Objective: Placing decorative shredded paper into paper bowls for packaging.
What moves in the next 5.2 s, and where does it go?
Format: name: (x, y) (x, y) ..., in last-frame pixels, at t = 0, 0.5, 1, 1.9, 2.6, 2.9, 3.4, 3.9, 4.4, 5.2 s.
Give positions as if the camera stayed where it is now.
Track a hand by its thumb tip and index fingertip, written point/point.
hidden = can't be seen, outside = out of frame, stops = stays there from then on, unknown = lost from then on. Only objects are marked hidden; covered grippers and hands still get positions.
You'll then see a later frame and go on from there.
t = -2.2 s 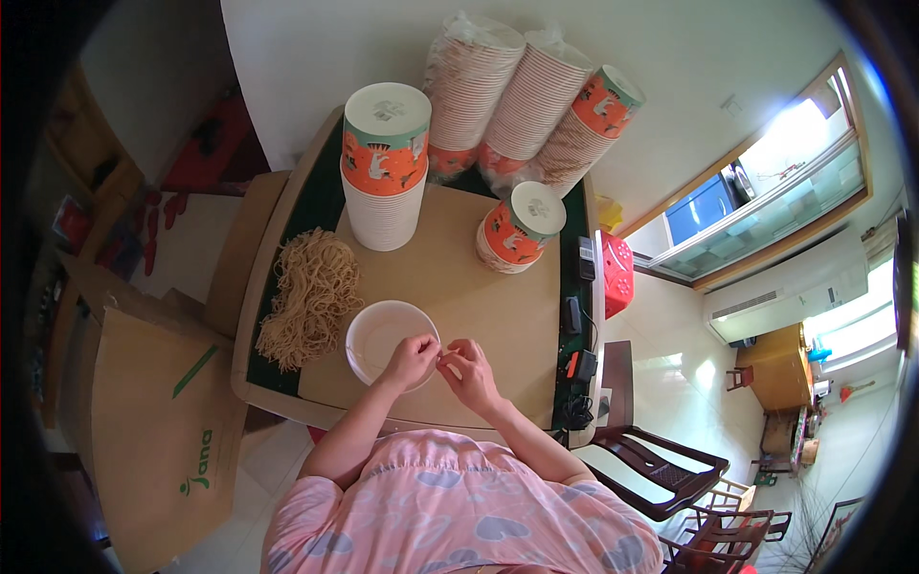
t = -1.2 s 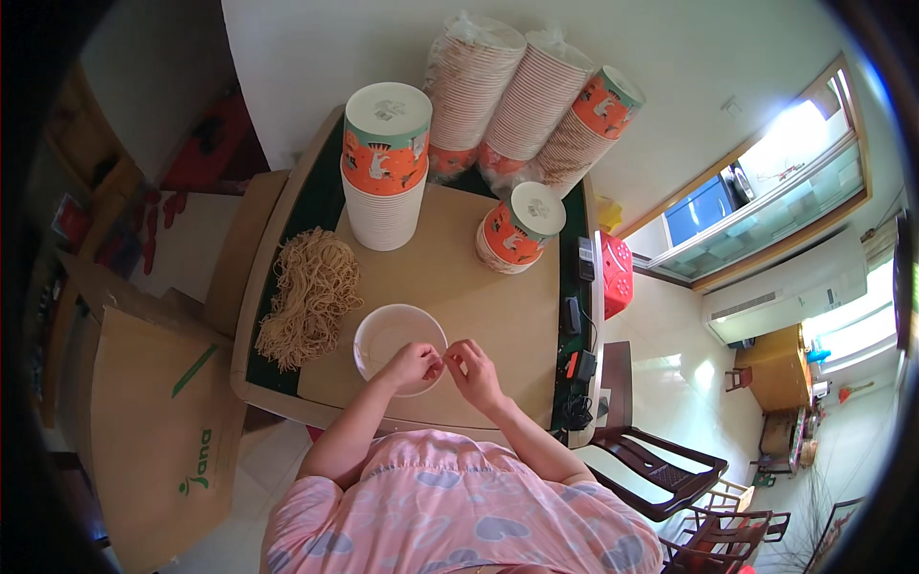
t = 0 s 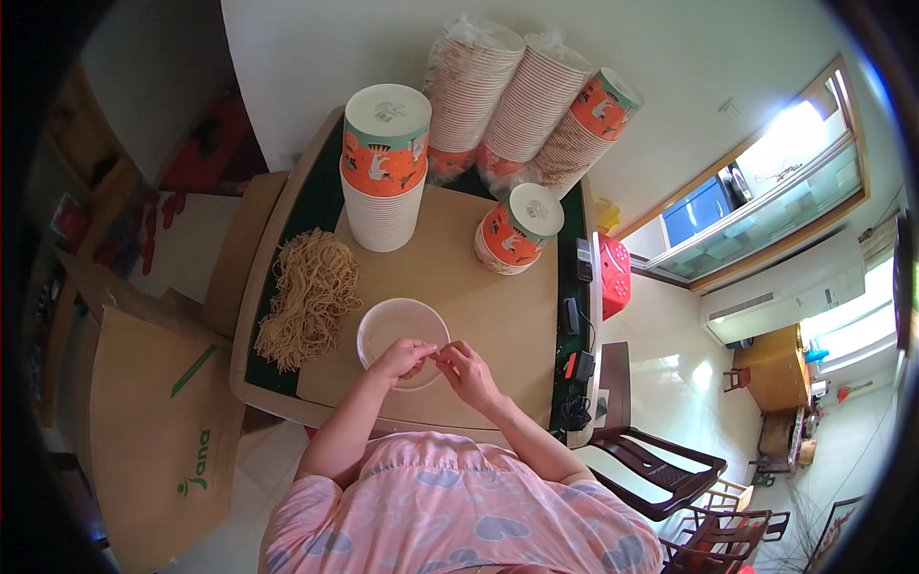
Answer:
left hand: (434, 346)/(433, 359) (434, 353)/(429, 372) (434, 353)/(428, 366) (435, 368)/(435, 374) (432, 343)/(434, 354) (433, 341)/(437, 351) (443, 364)/(443, 365) (444, 358)/(445, 358) (436, 354)/(433, 352) (440, 349)/(435, 349)
right hand: (441, 364)/(442, 360) (436, 371)/(436, 366) (441, 369)/(442, 365) (443, 368)/(446, 365) (453, 364)/(457, 363) (448, 369)/(450, 368) (444, 338)/(447, 335) (444, 346)/(444, 343) stops

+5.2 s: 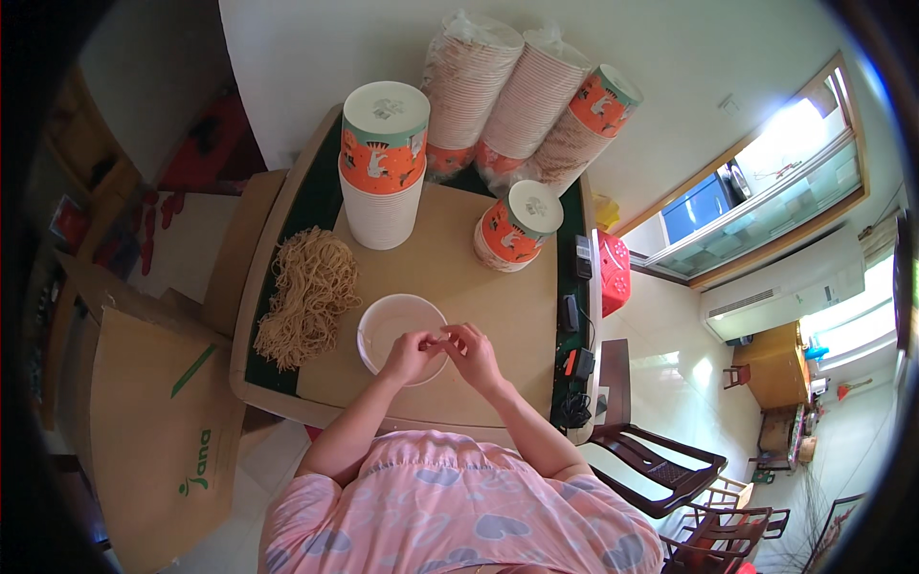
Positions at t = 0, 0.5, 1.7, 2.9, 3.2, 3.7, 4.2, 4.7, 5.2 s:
right hand: (444, 345)/(446, 339) (439, 353)/(446, 351) (441, 361)/(449, 355) (439, 366)/(440, 361) (439, 366)/(443, 363) (455, 349)/(452, 350) (451, 358)/(445, 352) stops

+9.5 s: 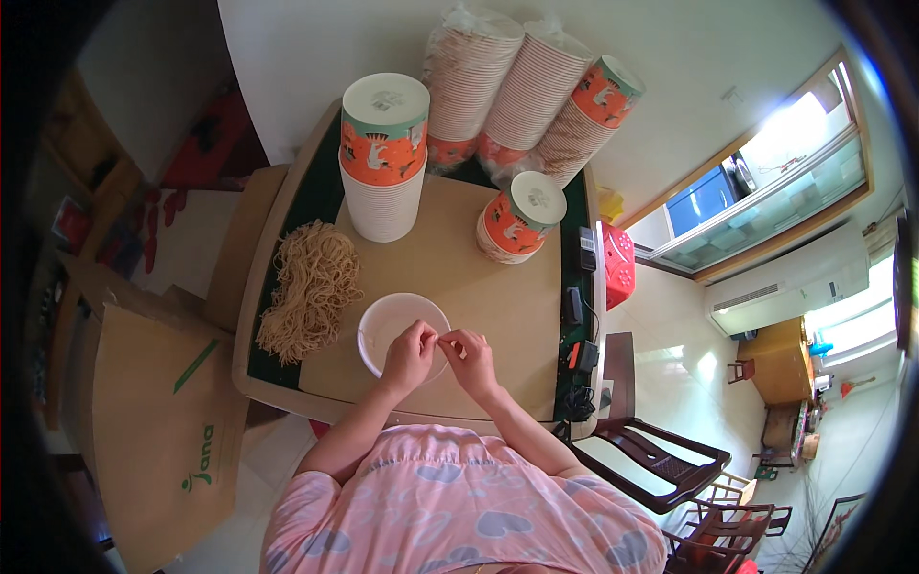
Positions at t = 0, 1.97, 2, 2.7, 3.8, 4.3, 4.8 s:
orange and green paper bucket: (404, 339) (418, 366) (419, 366) (432, 379) (523, 206) stops
left hand: (434, 338)/(430, 337) (379, 319)/(378, 322) (382, 323)/(381, 326) (417, 341)/(416, 335) (390, 300)/(390, 295) (353, 224)/(354, 222) (340, 178)/(338, 182)
right hand: (442, 346)/(446, 343) (445, 317)/(445, 320) (445, 318)/(444, 321) (458, 349)/(449, 333) (530, 208)/(528, 186) (498, 200)/(495, 183) (431, 166)/(428, 170)

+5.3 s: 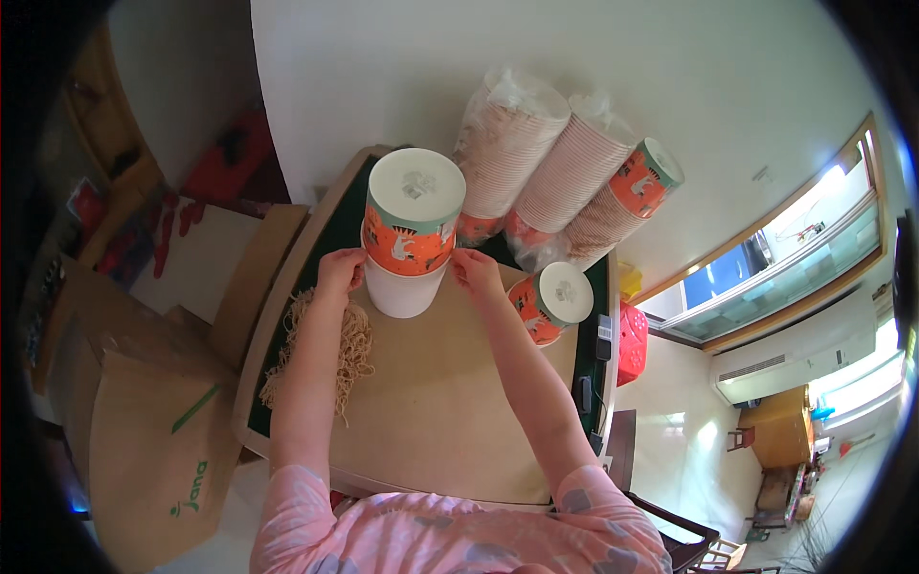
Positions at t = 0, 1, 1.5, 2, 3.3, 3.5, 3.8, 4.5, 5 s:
orange and green paper bucket: (412, 210) (401, 271) (422, 446) (442, 471) (448, 426) stops
orange and green paper bucket: (411, 230) (411, 234) (419, 435) (448, 424) (466, 346) stops
piece of tan paper twine: hidden hidden hidden hidden (348, 340) (345, 355) (446, 440) (476, 456) (463, 462)
left hand: (364, 251)/(363, 252) (340, 254)/(345, 244) (374, 382)/(373, 369) (365, 409)/(365, 405) (352, 341)/(348, 339) (358, 365)/(355, 364) (442, 473)/(439, 467) (378, 491)/(374, 489) (401, 469)/(402, 460)
right hand: (454, 247)/(451, 251) (490, 261)/(481, 257) (484, 441)/(477, 440) (512, 441)/(508, 439) (492, 410)/(493, 401) (504, 414)/(504, 406) (443, 447)/(428, 450) (499, 447)/(484, 452) (480, 463)/(465, 466)

